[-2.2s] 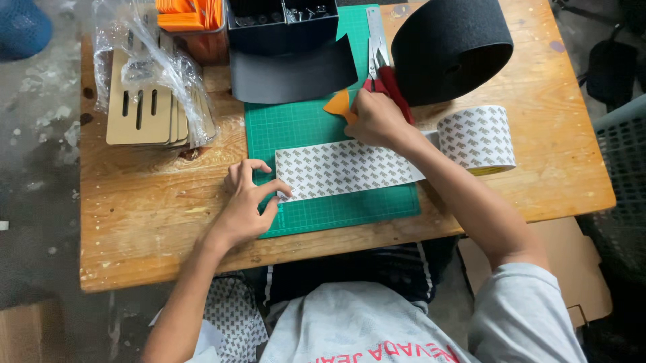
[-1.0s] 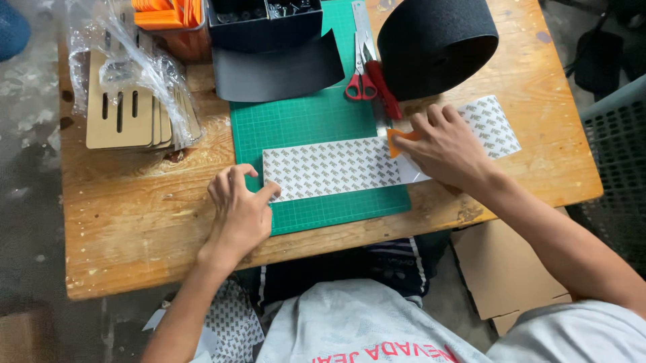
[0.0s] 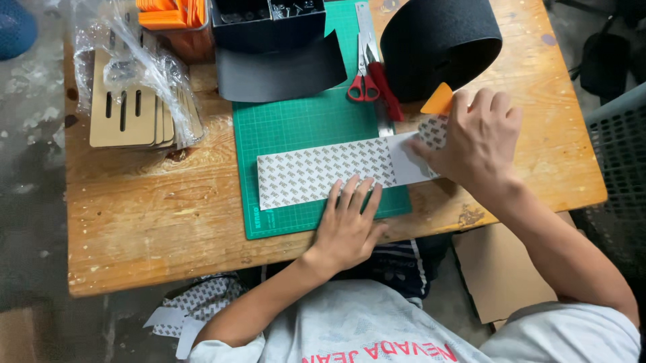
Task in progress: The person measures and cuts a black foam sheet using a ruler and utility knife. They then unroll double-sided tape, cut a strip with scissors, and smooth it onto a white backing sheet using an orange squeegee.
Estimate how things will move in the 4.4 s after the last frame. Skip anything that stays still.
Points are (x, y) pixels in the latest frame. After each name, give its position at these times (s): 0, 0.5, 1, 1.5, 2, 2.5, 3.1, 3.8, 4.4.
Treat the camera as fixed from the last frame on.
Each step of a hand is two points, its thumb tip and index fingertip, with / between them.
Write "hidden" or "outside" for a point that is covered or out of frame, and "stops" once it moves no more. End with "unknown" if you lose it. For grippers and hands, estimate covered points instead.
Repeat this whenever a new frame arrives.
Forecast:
orange squeegee: (439, 101) (352, 148) (336, 164) (302, 160) (276, 159) (283, 184) (285, 178) (287, 170) (265, 148)
roll of patterned double-sided tape: (449, 136) (493, 135) stops
left hand: (390, 226)/(381, 186) (389, 227)/(379, 187) (364, 228)/(349, 193) (372, 233)/(349, 189) (369, 234)/(348, 189) (344, 239)/(325, 208) (348, 238)/(319, 209) (339, 230)/(313, 194) (305, 199)/(292, 187)
right hand: (418, 146)/(464, 108) (366, 160)/(354, 146) (348, 167)/(343, 170) (313, 156)/(305, 162) (288, 160)/(277, 161) (296, 206)/(290, 200) (273, 178)/(272, 182) (298, 177)/(289, 179) (271, 149)/(263, 147)

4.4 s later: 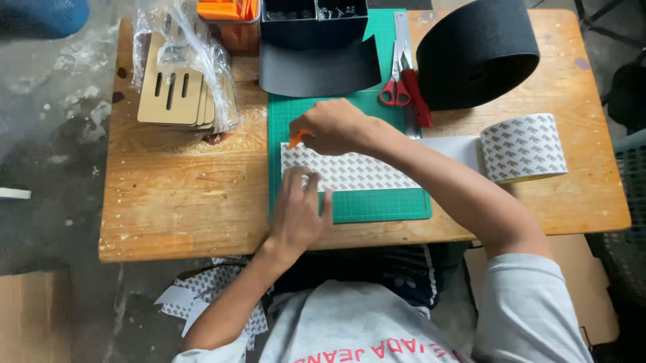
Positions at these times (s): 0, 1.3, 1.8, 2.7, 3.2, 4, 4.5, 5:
orange squeegee: (298, 138) (410, 152) (294, 172) (392, 171) (392, 172) (325, 181) (419, 185) (322, 175)
left hand: (332, 190)/(321, 178) (306, 182)/(303, 160) (304, 191)/(289, 152) (299, 188)/(292, 159) (293, 191)/(294, 161) (278, 196)/(288, 166) (277, 196)/(289, 166) (286, 187)/(285, 156)
right hand: (304, 139)/(296, 138) (417, 151)/(409, 146) (304, 173)/(303, 172) (397, 173)/(400, 174) (391, 179)/(391, 175) (334, 196)/(333, 193) (413, 193)/(420, 185) (327, 181)/(325, 175)

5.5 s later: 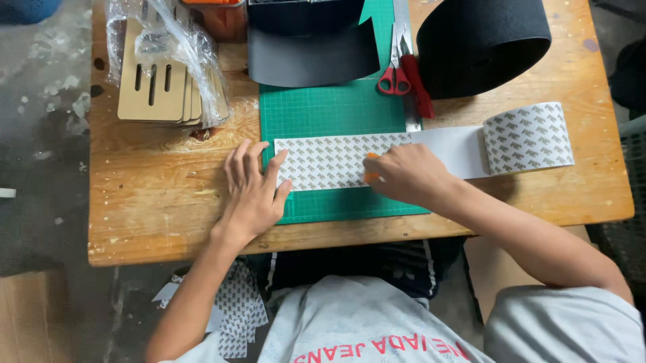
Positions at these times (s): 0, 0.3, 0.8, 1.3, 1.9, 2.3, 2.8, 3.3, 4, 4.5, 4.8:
orange squeegee: (371, 167) (423, 175) (409, 174) (378, 176) (315, 175) (270, 175) (400, 149) (376, 165) (363, 157) (353, 150) (402, 150)
left hand: (289, 182)/(285, 154) (287, 183)/(284, 155) (420, 245)/(428, 206) (431, 247)/(419, 196) (425, 250)/(420, 207) (422, 245)/(417, 206) (426, 233)/(412, 187) (428, 232)/(409, 187) (419, 235)/(410, 204) (430, 233)/(414, 184) (431, 233)/(409, 183)
right hand: (375, 181)/(376, 177) (426, 182)/(428, 174) (417, 186)/(411, 183) (382, 188)/(379, 184) (294, 190)/(299, 187) (270, 182)/(271, 176) (395, 159)/(389, 151) (375, 179)/(369, 175) (280, 188)/(285, 184) (351, 163)/(347, 156) (399, 158)/(395, 155)

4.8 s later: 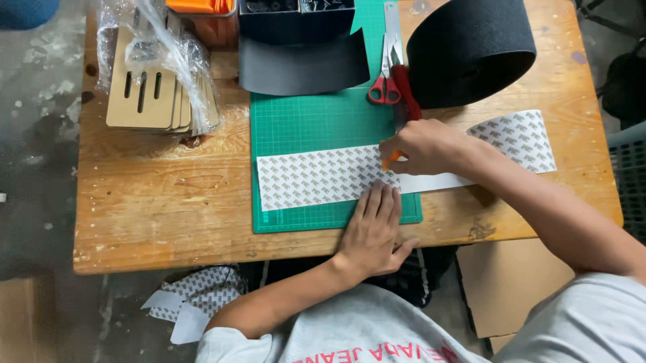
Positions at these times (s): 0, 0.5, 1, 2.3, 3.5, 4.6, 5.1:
orange squeegee: (391, 156) (350, 154) (276, 165) (526, 130) (383, 153) (396, 183) (423, 196)
roll of patterned double-sided tape: (516, 140) (516, 140) (516, 140) (496, 142) (529, 163) stops
left hand: (419, 241)/(397, 190) (419, 249)/(396, 189) (411, 254)/(397, 196) (371, 188)/(383, 161) (364, 187)/(367, 171) stops
right hand: (388, 165)/(385, 161) (343, 167)/(342, 161) (275, 179)/(271, 172) (468, 156)/(539, 149) (392, 162)/(385, 160) (407, 192)/(407, 186) (432, 199)/(423, 188)

